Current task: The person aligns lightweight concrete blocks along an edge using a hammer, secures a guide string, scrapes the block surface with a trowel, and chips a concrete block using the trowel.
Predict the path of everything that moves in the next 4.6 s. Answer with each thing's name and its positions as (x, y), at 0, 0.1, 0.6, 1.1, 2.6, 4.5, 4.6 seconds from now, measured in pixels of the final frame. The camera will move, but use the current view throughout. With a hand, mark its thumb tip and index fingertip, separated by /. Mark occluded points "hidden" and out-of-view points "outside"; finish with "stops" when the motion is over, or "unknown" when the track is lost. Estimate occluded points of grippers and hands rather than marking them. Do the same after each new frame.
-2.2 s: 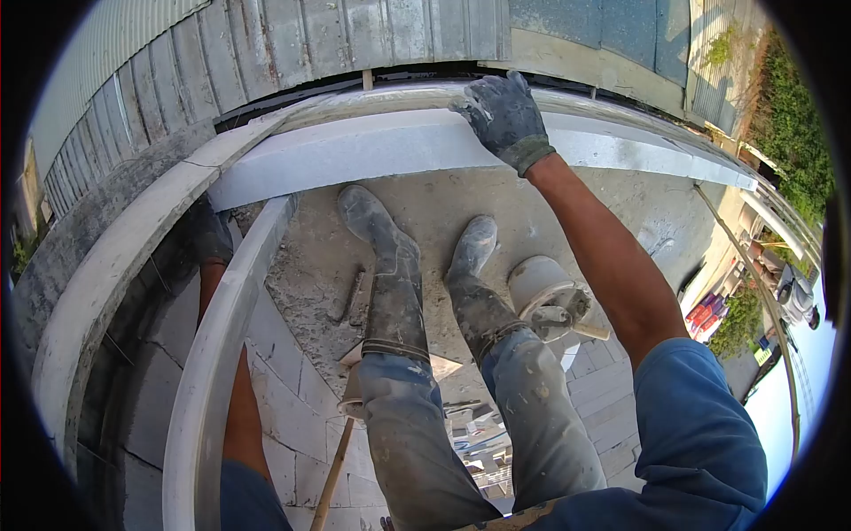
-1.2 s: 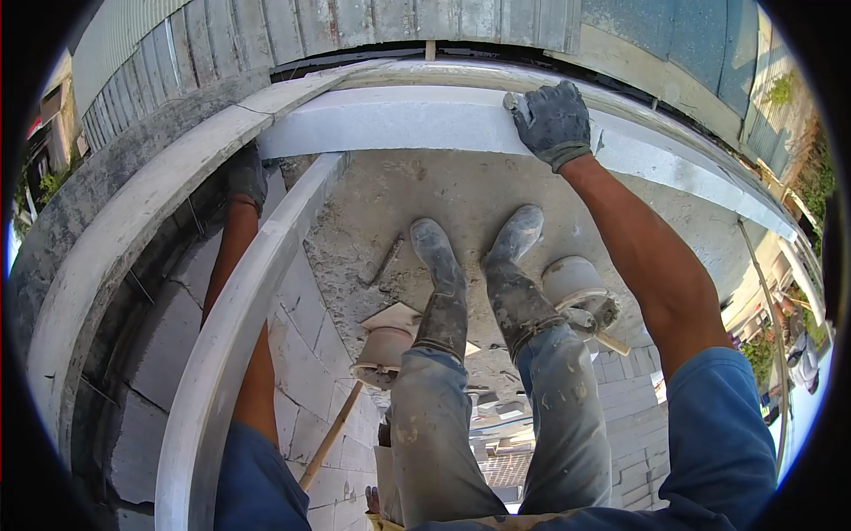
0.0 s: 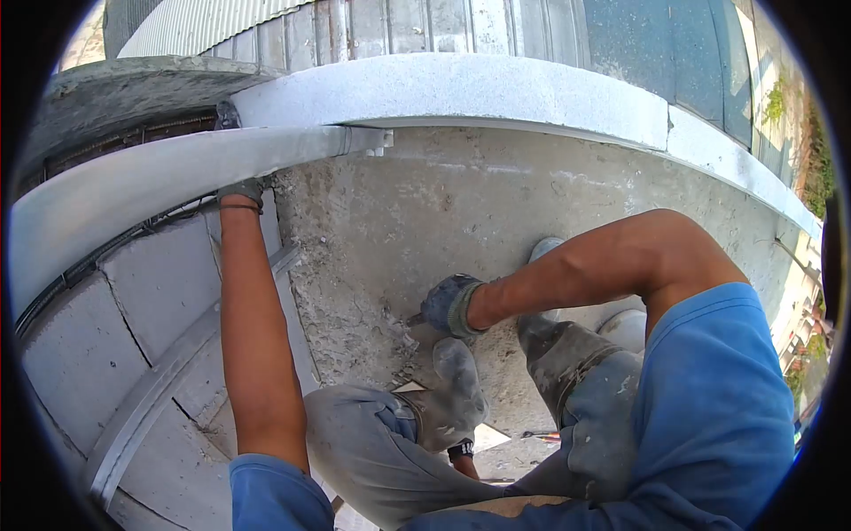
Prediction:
claw hammer: (414, 323) (438, 292) (478, 214) (573, 171) (635, 5) (308, 69) (309, 68)
left hand: (256, 126)/(245, 115) (245, 118)/(245, 111) (237, 112)/(252, 96) (233, 119)/(247, 103) (240, 103)/(259, 88) (307, 115)/(278, 106) (256, 126)/(257, 109)
right hand: (439, 325)/(438, 317) (476, 296)/(473, 286) (504, 231)/(516, 217) (638, 200)/(637, 189) (687, 168)/(693, 105) (343, 73)/(368, 52) (338, 76)/(365, 54)

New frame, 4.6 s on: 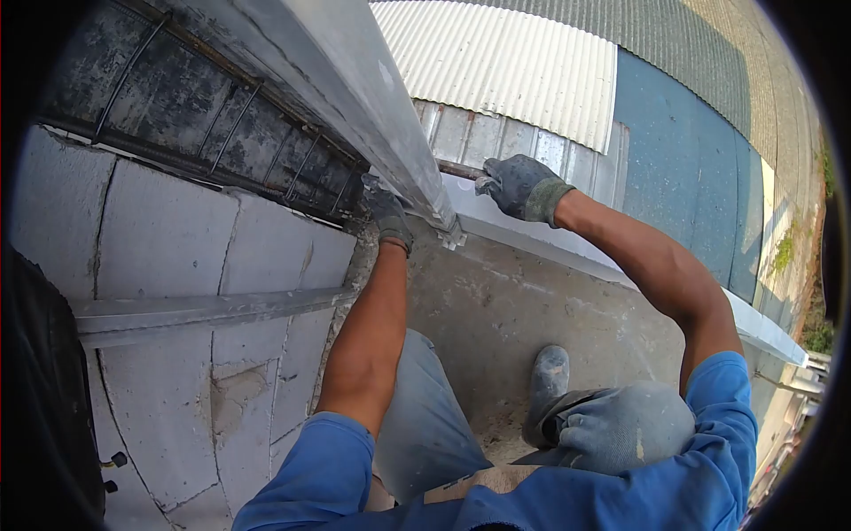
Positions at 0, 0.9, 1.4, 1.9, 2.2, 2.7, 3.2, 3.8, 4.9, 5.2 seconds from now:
claw hammer: (460, 170) (457, 170) (458, 168) (525, 208) (543, 239) (551, 316) (562, 323) stops
left hand: (377, 184)/(377, 173) (362, 185)/(381, 183) (373, 186)/(382, 178) (381, 183)/(382, 174) (371, 175)/(376, 167) (418, 223)/(430, 211) (449, 221)/(439, 213) (454, 225)/(450, 221) (441, 233)/(435, 231) (444, 225)/(438, 222)
right hand: (482, 185)/(495, 178) (458, 178)/(470, 171) (499, 187)/(507, 183) (576, 251)/(579, 256) (580, 283)/(584, 284) (571, 337)/(575, 341) (493, 277)/(488, 275) (469, 242)/(460, 224) (446, 228)/(443, 230) (467, 220)/(462, 220)

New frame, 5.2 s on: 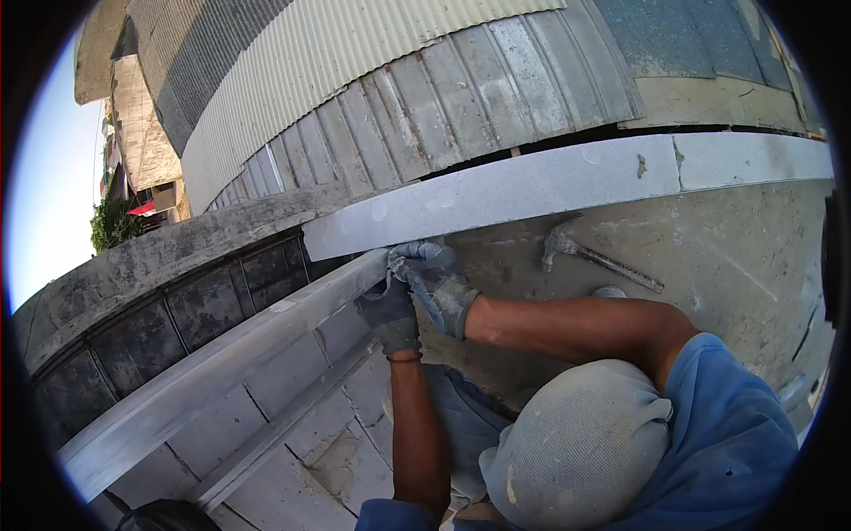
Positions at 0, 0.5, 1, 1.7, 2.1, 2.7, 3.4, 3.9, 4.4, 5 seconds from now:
left hand: (389, 263)/(384, 258) (372, 282)/(366, 278) (396, 256)/(384, 261) (394, 266)/(386, 267) (395, 261)/(391, 257) (399, 265)/(393, 259) (392, 267)/(387, 266) (400, 262)/(387, 264) (402, 259)/(382, 264) (388, 276)/(375, 277)
right hand: (393, 260)/(389, 262) (375, 288)/(370, 279) (437, 303)/(431, 301) (418, 259)/(412, 257) (421, 267)/(412, 258) (417, 295)/(410, 271) (420, 295)/(410, 271) (427, 305)/(419, 282) (430, 306)/(422, 283) (400, 281)/(397, 245)

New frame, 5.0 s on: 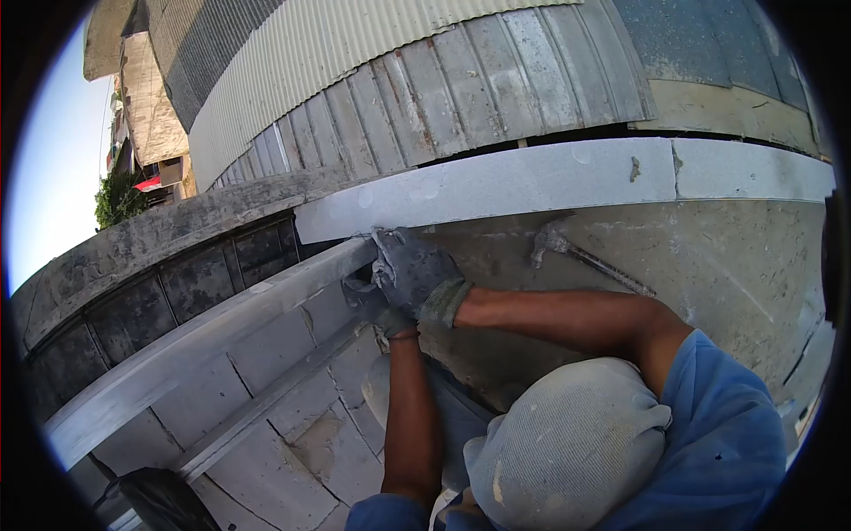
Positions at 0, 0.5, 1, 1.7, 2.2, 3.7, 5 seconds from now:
thin guide string: (532, 212) (527, 209) (522, 212) (539, 207) (532, 212) (574, 201) (533, 202)
left hand: (374, 262)/(362, 262) (380, 266)/(361, 264) (385, 265)/(362, 262) (363, 278)/(360, 268) (359, 271)/(363, 276) (363, 270)/(359, 257) (372, 272)/(360, 255)
right hand: (380, 269)/(380, 233) (378, 265)/(374, 232) (363, 241)/(376, 233) (415, 300)/(409, 290) (412, 285)/(388, 267) (362, 257)/(351, 223) (448, 308)/(433, 283)

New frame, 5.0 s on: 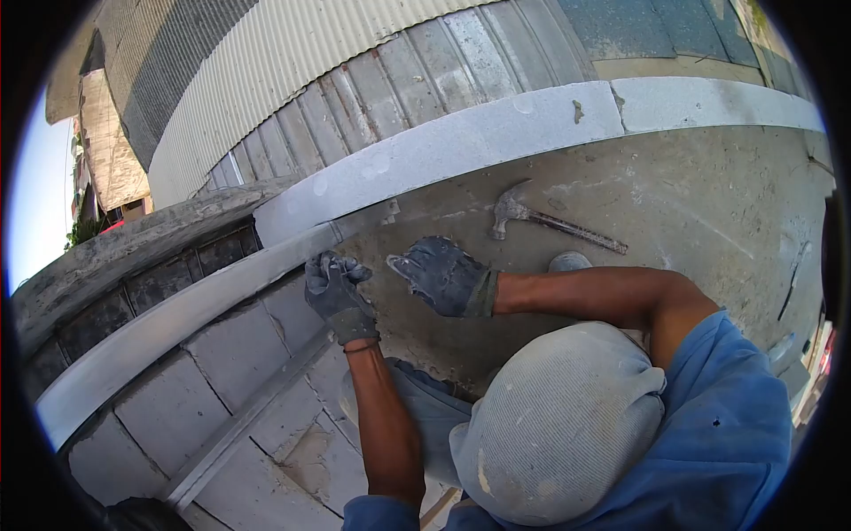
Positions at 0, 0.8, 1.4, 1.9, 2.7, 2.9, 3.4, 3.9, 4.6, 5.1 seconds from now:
thin guide string: (485, 169) (499, 201) (514, 183) (504, 180) (493, 174) (495, 175) (502, 172) hidden hidden hidden
left hand: (334, 260)/(321, 245) (337, 256)/(330, 248) (332, 250)/(333, 245) (326, 245)/(334, 253) (346, 219)/(329, 229) (341, 219)/(325, 229) (329, 227)/(316, 237) (309, 234)/(294, 231) (640, 95)/(635, 70) (614, 95)/(605, 88)
right hand: (417, 285)/(397, 262) (386, 267)/(374, 240) (404, 256)/(392, 227) (406, 267)/(394, 240) (312, 258)/(295, 212) (310, 262)/(289, 220) (350, 272)/(336, 222) (568, 263)/(565, 251) (615, 239)/(618, 234) (575, 235)/(579, 227)

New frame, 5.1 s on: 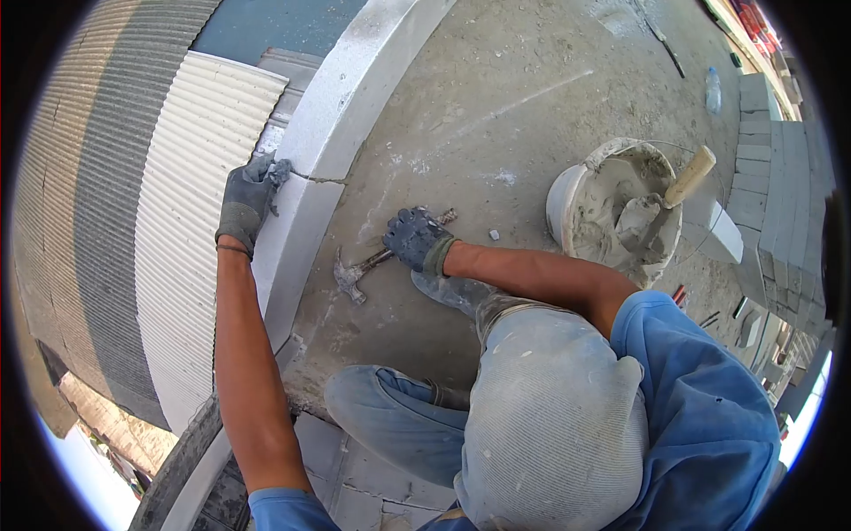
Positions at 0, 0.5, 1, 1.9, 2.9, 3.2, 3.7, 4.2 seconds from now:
wooden-handled trowel: (668, 206) (672, 199) (663, 231) (646, 271) (648, 289) (651, 276) (650, 268) (643, 273)
left hand: (282, 165)/(284, 161) (275, 163)/(284, 160) (272, 153)/(283, 159) (309, 175)/(273, 158) (307, 174)/(271, 152) (309, 180)/(275, 151) (284, 176)/(281, 165) (218, 357)/(222, 352)
right hand: (397, 251)/(395, 242) (674, 164)/(669, 139) (697, 207)/(700, 184) (656, 318)/(671, 304) (653, 316)/(643, 313) (652, 303)/(649, 309) (674, 294)/(659, 277) (633, 352)/(611, 359)

